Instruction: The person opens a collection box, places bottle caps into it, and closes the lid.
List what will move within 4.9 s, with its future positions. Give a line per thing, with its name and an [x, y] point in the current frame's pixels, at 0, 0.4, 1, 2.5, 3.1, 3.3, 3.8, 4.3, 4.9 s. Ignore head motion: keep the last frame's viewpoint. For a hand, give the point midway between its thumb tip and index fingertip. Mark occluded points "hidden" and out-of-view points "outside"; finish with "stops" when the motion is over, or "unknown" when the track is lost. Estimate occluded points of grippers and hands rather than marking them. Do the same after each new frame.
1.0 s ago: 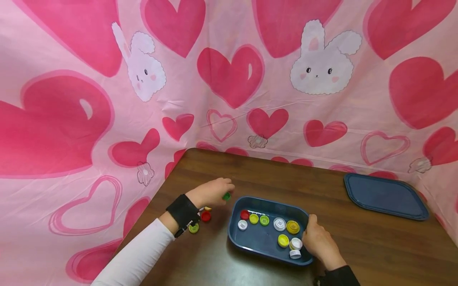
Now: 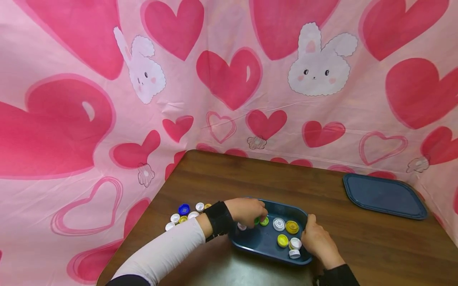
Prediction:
small white bottle cap: [200, 207] [200, 207] [200, 207] [200, 207] [201, 206] [202, 202] [217, 198] [238, 205] [263, 227]
left hand: [256, 229] [253, 230] [254, 229] [201, 208] [199, 210] [200, 208] [216, 203] [237, 212] [263, 232]

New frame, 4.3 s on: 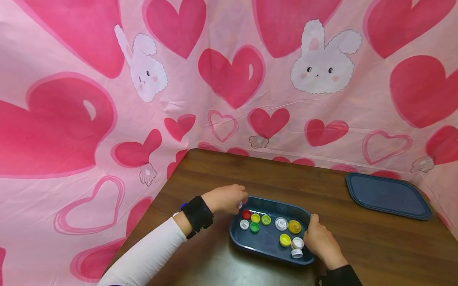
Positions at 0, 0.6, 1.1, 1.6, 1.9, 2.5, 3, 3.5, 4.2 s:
small white bottle cap: [240, 204] [266, 227] [266, 230] stops
tan bottle cap: [210, 206] [210, 206] [210, 206] [210, 206] [210, 206] [210, 206] [212, 207] [214, 207] [233, 202]
left hand: [239, 211] [265, 232] [268, 238] [266, 229] [247, 207] [216, 204] [213, 209] [212, 211] [233, 208]

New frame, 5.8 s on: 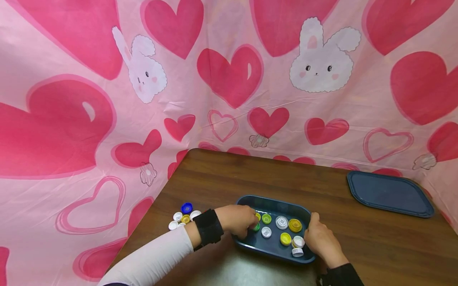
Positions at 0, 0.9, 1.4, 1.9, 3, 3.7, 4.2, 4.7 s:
blue bottle cap: [187, 208] [187, 208] [187, 208] [186, 211] [219, 197] [250, 216] [257, 233] [257, 235]
left hand: [246, 235] [207, 199] [193, 203] [189, 207] [220, 202] [252, 224] [257, 241] [258, 242]

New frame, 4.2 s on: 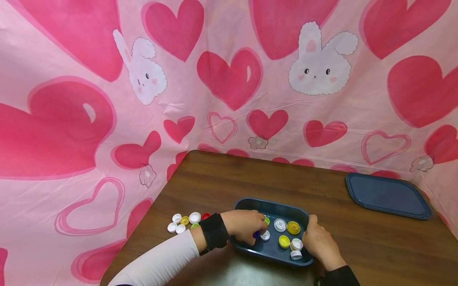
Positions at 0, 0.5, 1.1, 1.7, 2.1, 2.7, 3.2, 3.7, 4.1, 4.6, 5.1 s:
red bottle cap: [205, 216] [205, 216] [205, 216] [205, 216] [208, 216] [209, 218] [212, 212] [227, 204] [248, 215] [268, 240] [269, 248]
left hand: [256, 243] [257, 244] [244, 220] [213, 208] [209, 217] [206, 223] [209, 217] [228, 209] [248, 223] [269, 246] [268, 253]

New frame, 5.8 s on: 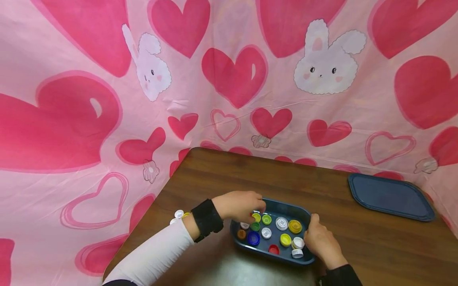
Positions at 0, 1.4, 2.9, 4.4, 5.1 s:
wide white bottle cap: hidden [199, 213] [242, 207] [255, 219] [255, 219]
left hand: [256, 222] [200, 216] [243, 215] [247, 216] [204, 203]

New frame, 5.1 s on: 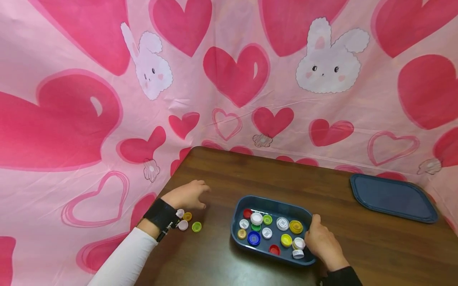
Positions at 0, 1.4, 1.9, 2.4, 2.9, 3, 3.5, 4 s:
small white bottle cap: [180, 213] [182, 210] [203, 199] [247, 201] [273, 220] [274, 222] [273, 227] [270, 224]
left hand: [204, 203] [180, 216] [202, 203] [246, 208] [272, 227] [272, 229] [273, 232] [255, 213]

